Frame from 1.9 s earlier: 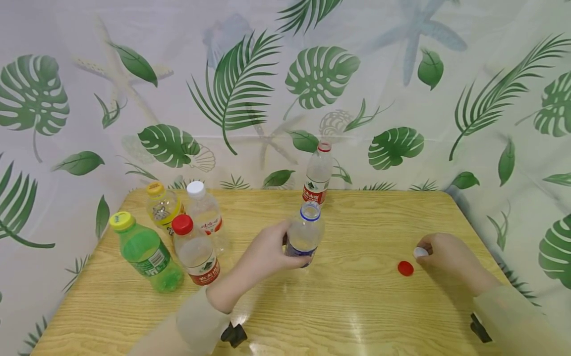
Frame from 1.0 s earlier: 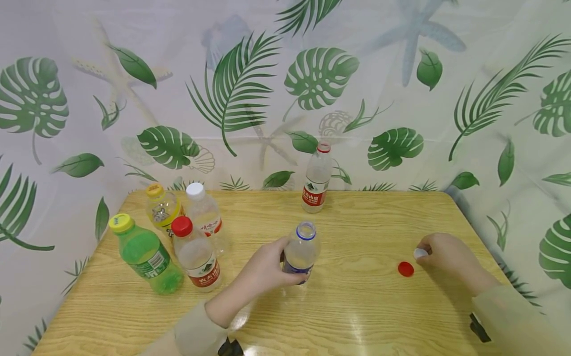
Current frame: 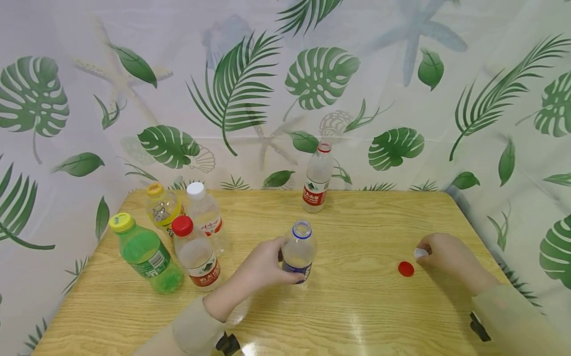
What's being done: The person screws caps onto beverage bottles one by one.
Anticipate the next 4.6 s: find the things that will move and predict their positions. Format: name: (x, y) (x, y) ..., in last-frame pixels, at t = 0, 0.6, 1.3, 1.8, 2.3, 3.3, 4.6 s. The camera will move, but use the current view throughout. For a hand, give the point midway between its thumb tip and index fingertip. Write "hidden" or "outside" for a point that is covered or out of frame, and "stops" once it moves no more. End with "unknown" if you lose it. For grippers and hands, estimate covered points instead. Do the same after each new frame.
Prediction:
blue and white bottle cap: (420, 253) (415, 230) (399, 202) (385, 185) (366, 187) (329, 217) (304, 225)
right hand: (416, 248) (410, 228) (397, 201) (384, 187) (367, 189) (333, 216) (309, 221)

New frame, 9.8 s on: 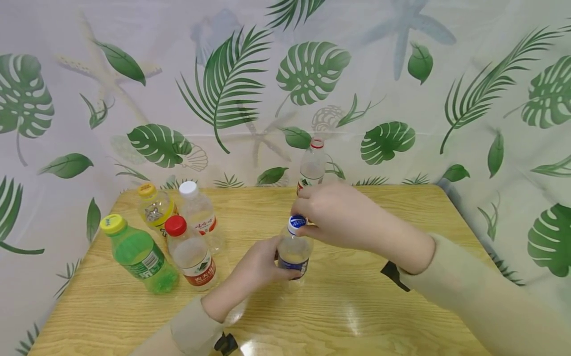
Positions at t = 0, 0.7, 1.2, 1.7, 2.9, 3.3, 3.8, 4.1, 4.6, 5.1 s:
clear bottle with blue label: (294, 253) (294, 253) (293, 254) (293, 254) (288, 246) (278, 235) (266, 223) (257, 221) (248, 220) (244, 223)
blue and white bottle cap: (297, 222) (297, 222) (297, 224) (297, 225) (290, 215) (282, 205) (273, 192) (261, 187) (249, 187) (244, 189)
left hand: (307, 253) (307, 252) (306, 254) (306, 254) (302, 247) (292, 235) (279, 223) (272, 220) (263, 218) (258, 218)
right hand: (308, 224) (306, 224) (306, 223) (304, 223) (301, 215) (294, 205) (284, 194) (274, 189) (263, 187) (257, 189)

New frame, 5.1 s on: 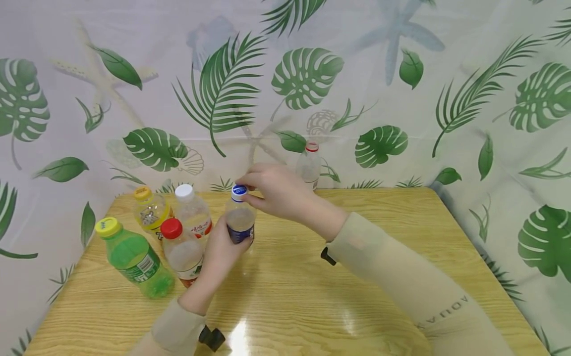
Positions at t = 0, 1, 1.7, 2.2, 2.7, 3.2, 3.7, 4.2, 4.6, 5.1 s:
left hand: (254, 221) (251, 203) (251, 200) (249, 197) (246, 185) (257, 168) (270, 170) (290, 171) (302, 171) (312, 172)
right hand: (252, 192) (247, 194) (247, 194) (251, 193) (260, 189) (273, 187) (294, 190) (314, 200) (325, 204) (337, 204)

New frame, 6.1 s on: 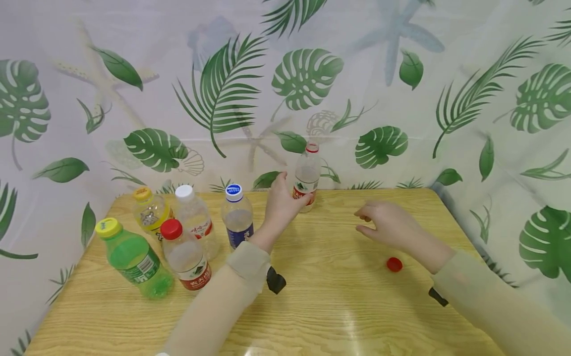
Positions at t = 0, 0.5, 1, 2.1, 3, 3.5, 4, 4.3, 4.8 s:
uncapped clear bottle with red label: (306, 179) (306, 179) (307, 180) (307, 178) (309, 177) (315, 175) (337, 175) (345, 182) (350, 205)
left hand: (306, 182) (308, 175) (307, 174) (312, 178) (314, 180) (320, 179) (337, 181) (344, 188) (347, 208)
right hand: (359, 220) (369, 231) (384, 253) (391, 261) (393, 260) stops

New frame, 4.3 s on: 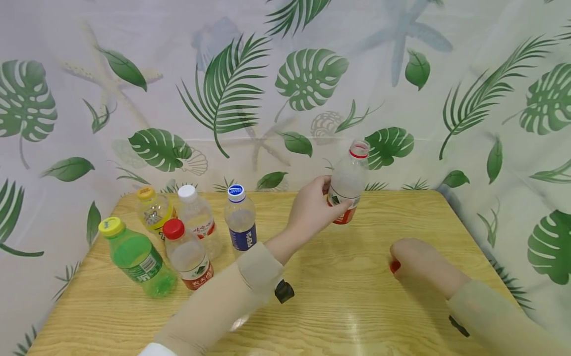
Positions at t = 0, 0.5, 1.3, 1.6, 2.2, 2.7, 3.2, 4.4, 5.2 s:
uncapped clear bottle with red label: (347, 185) (350, 208) (324, 261) (313, 272) (309, 280) stops
red bottle cap: (394, 266) (394, 266) (394, 266) (394, 265) (395, 266) (395, 266) (394, 265) (393, 247) (377, 217)
left hand: (348, 189) (350, 210) (326, 254) (318, 262) (314, 269) (315, 269) (324, 266) stops
right hand: (399, 262) (399, 262) (398, 262) (397, 262) (396, 262) (397, 262) (396, 262) (393, 246) (378, 218)

